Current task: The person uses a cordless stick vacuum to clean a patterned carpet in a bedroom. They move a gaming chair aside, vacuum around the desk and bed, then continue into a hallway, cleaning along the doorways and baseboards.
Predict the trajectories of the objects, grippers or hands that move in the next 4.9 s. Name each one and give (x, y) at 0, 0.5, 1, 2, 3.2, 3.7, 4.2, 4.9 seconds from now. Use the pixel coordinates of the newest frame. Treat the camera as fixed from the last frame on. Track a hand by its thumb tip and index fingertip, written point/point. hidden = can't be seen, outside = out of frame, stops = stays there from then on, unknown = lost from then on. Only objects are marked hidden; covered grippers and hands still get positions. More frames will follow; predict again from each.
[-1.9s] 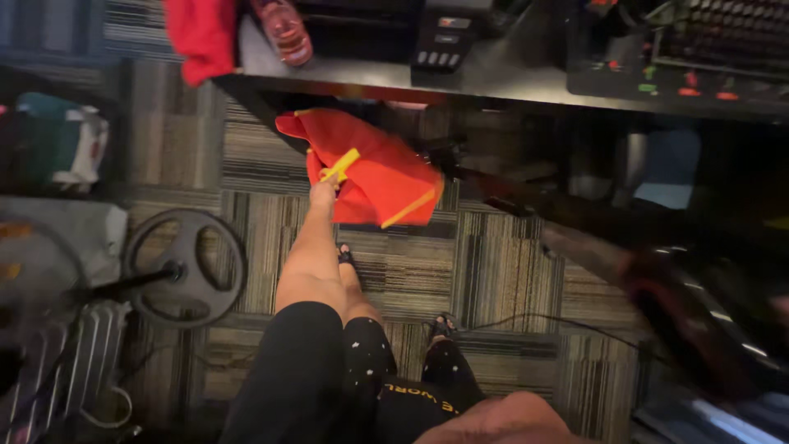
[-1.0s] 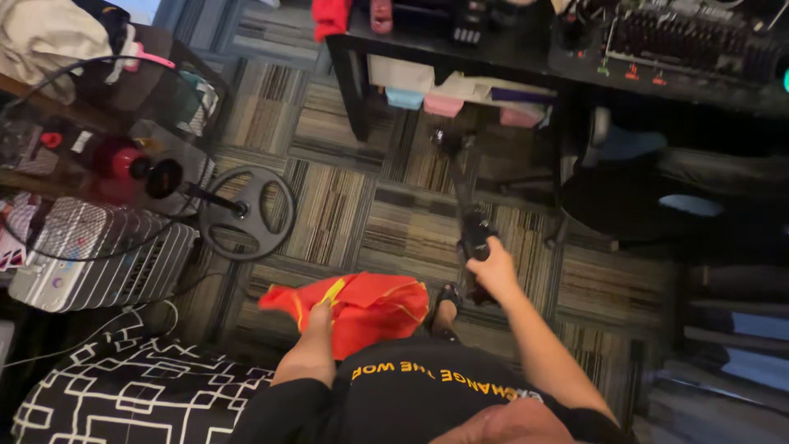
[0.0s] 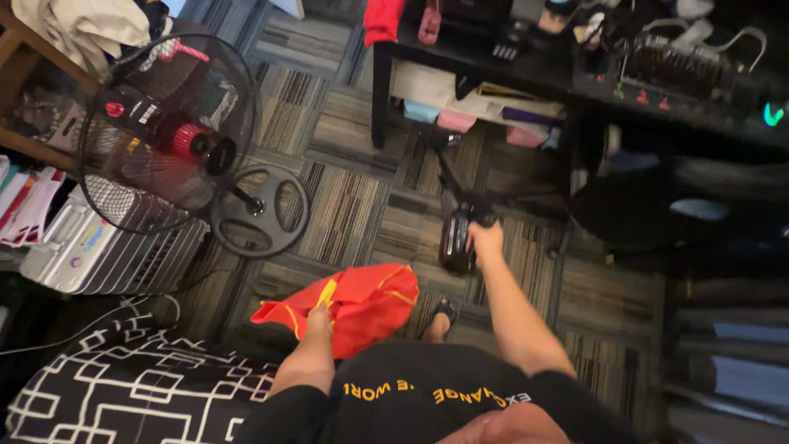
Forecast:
red bag with yellow handles: (348, 307) (344, 312) (334, 309) (349, 304) (347, 290) (343, 279) (389, 241) (459, 149)
black stick vacuum cleaner: (459, 207) (460, 205) (444, 249) (432, 210) (459, 256) (484, 240) (572, 261) (601, 248)
left hand: (324, 292)/(330, 292) (320, 297)/(326, 297) (320, 297)/(326, 296) (330, 289)/(335, 288) (325, 283)/(329, 282) (326, 259)/(331, 261) (380, 205)/(381, 209) (476, 111)/(467, 108)
right hand: (470, 226)/(474, 219) (472, 221)/(478, 215) (448, 294)/(453, 278) (435, 242)/(438, 230) (487, 312)/(481, 292) (522, 279)/(531, 271) (633, 311)/(638, 310) (657, 299)/(668, 287)

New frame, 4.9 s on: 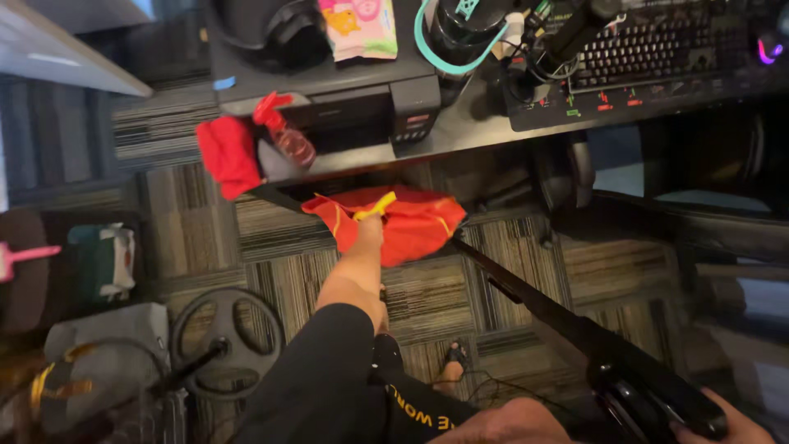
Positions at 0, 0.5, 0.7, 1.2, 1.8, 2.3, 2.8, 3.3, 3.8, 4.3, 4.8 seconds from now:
red bag with yellow handles: (392, 222) (380, 193) (373, 201) stops
black stick vacuum cleaner: (586, 339) (579, 326) (583, 326) (549, 362) (467, 369) (375, 327) (318, 306) (332, 293) (330, 298) (339, 306) (339, 318)
left hand: (391, 196)/(380, 190) (376, 192)/(367, 171) (431, 233)/(433, 203) (506, 342)/(521, 316) (439, 354)/(443, 332) (363, 322)/(351, 308) (313, 301)/(321, 302) (303, 298)/(314, 286) (345, 292)/(327, 288) (353, 302)/(337, 295) (347, 316)/(332, 309)
right hand: (667, 418)/(672, 387) (677, 423)/(685, 392) (664, 401)/(673, 375) outside/(621, 433) outside/(547, 406) (426, 373)/(421, 345) (362, 325)/(358, 300) (359, 321)/(351, 298) (352, 321)/(338, 306) (353, 327)/(344, 314) (351, 346)/(339, 326)

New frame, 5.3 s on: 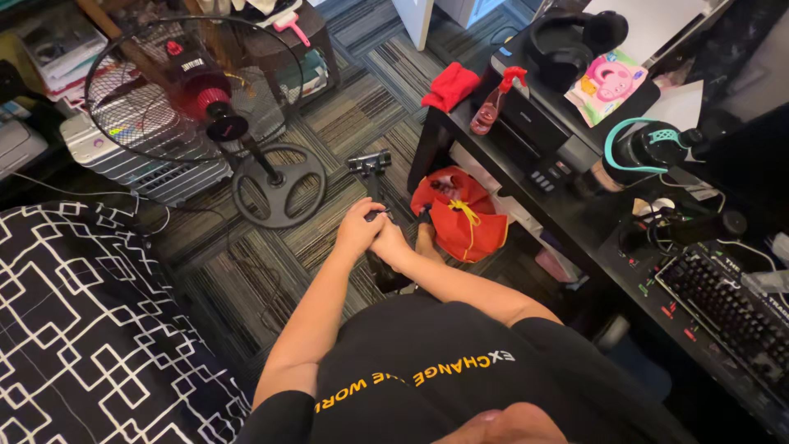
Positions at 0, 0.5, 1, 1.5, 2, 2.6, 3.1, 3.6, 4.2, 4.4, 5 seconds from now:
black stick vacuum cleaner: (380, 215) (392, 230) (413, 194) (444, 155) (456, 126) (488, 102) (463, 75) (443, 117) (440, 104) (445, 132) (422, 90)
left hand: (382, 218)/(380, 208) (405, 245)/(403, 235) (441, 215)/(440, 208) (473, 166)/(457, 147) (481, 134)/(458, 105) (521, 105)/(493, 89) (422, 141)/(393, 147) (410, 146)/(393, 144) (406, 154)/(403, 141) (424, 167)/(428, 147) (421, 156)/(408, 121)
right hand: (361, 236)/(367, 220) (384, 269)/(386, 250) (421, 226)/(420, 218) (450, 175)/(443, 174) (462, 143)/(456, 144) (503, 129)/(500, 134) (478, 99)/(474, 93) (469, 153)/(465, 145) (451, 132)/(451, 127) (472, 176)/(472, 164) (430, 106)/(435, 104)

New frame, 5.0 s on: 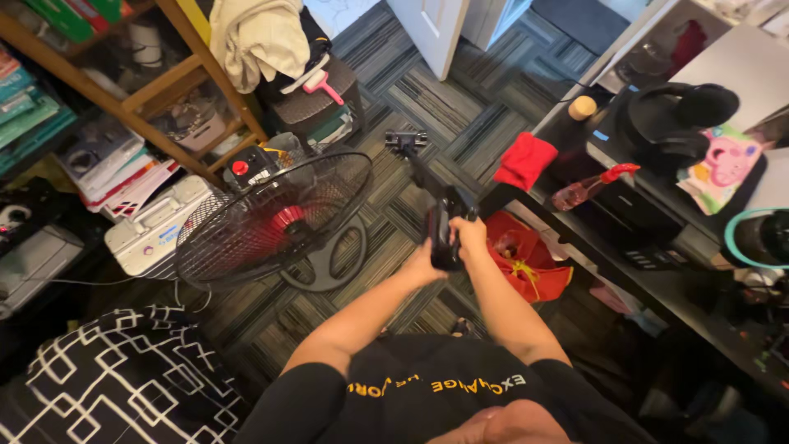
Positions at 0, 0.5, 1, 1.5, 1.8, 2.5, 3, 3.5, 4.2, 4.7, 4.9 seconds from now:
black stick vacuum cleaner: (441, 205) (448, 202) (456, 197) (485, 117) (504, 91) (530, 70) (553, 66) (532, 58) (529, 38) (525, 43) (521, 43)
left hand: (449, 278)/(428, 234) (458, 266)/(436, 221) (448, 261)/(436, 210) (469, 172)/(457, 129) (475, 149)/(470, 116) (426, 116)/(406, 98) (469, 103)/(460, 87) (408, 77)/(397, 68) (405, 53)/(397, 48) (505, 55)/(501, 53) (501, 63)/(497, 60)
right hand: (452, 222)/(457, 219) (456, 222)/(461, 222) (451, 207)/(458, 206) (481, 111)/(487, 111) (493, 93)/(499, 90) (524, 81)/(530, 80) (542, 89)/(548, 90) (509, 89)/(515, 88) (506, 62)/(512, 61) (505, 73)/(514, 70) (497, 74)/(507, 71)

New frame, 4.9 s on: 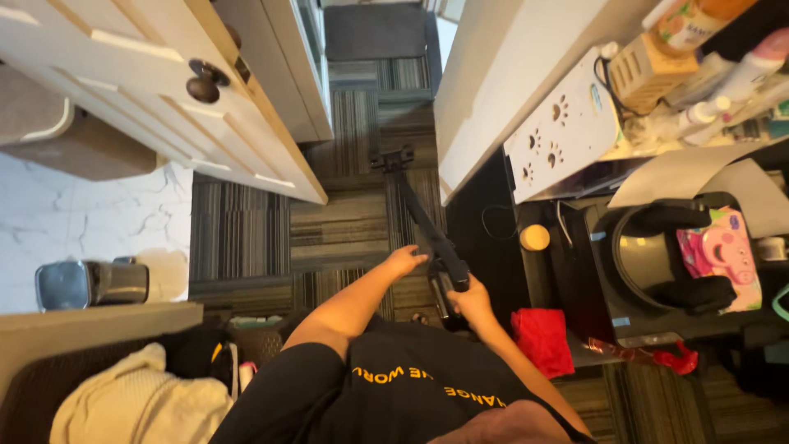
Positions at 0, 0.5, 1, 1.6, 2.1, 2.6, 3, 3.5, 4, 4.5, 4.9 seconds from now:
black stick vacuum cleaner: (438, 244) (456, 169) (459, 170) (468, 95) (467, 121) (477, 156) (477, 112) (418, 135) (437, 79) (431, 49) (423, 94)
left hand: (430, 257)/(418, 244) (373, 232)/(364, 225) (356, 220)/(349, 216) (376, 186)/(372, 184) (376, 180)/(370, 180) (377, 179)/(369, 179) (375, 186)/(369, 185) (367, 173)/(360, 169) (363, 156)/(359, 157) (371, 150)/(363, 150) (363, 147)/(356, 146)
right hand: (449, 295)/(452, 278) (455, 205)/(462, 199) (477, 211)/(483, 206) (470, 124)/(476, 120) (472, 154)/(478, 149) (499, 195)/(505, 190) (478, 148)/(486, 142) (438, 182)/(438, 166) (438, 119)/(443, 111) (433, 77)/(436, 70) (429, 133)/(432, 127)

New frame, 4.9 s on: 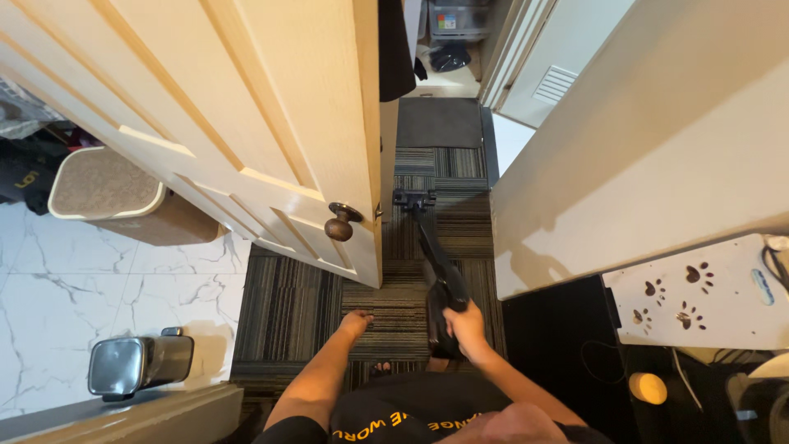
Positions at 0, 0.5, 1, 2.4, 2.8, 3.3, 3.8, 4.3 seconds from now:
black stick vacuum cleaner: (439, 269) (456, 279) (449, 302) (432, 376) (417, 321) (458, 344) (442, 289) (488, 345)
left hand: (377, 313)/(370, 307) (375, 329)/(371, 326) (377, 338)/(372, 331) (374, 353)/(370, 348) (378, 350)/(375, 340) (373, 341)/(370, 331) (365, 345)/(361, 335) (364, 355)/(361, 351)
right hand: (447, 311)/(450, 303) (466, 320)/(470, 314) (461, 348)/(477, 337) (469, 437)/(477, 434) (439, 369)/(449, 367) (487, 400)/(498, 396) (457, 328)/(466, 322) (517, 403)/(525, 394)

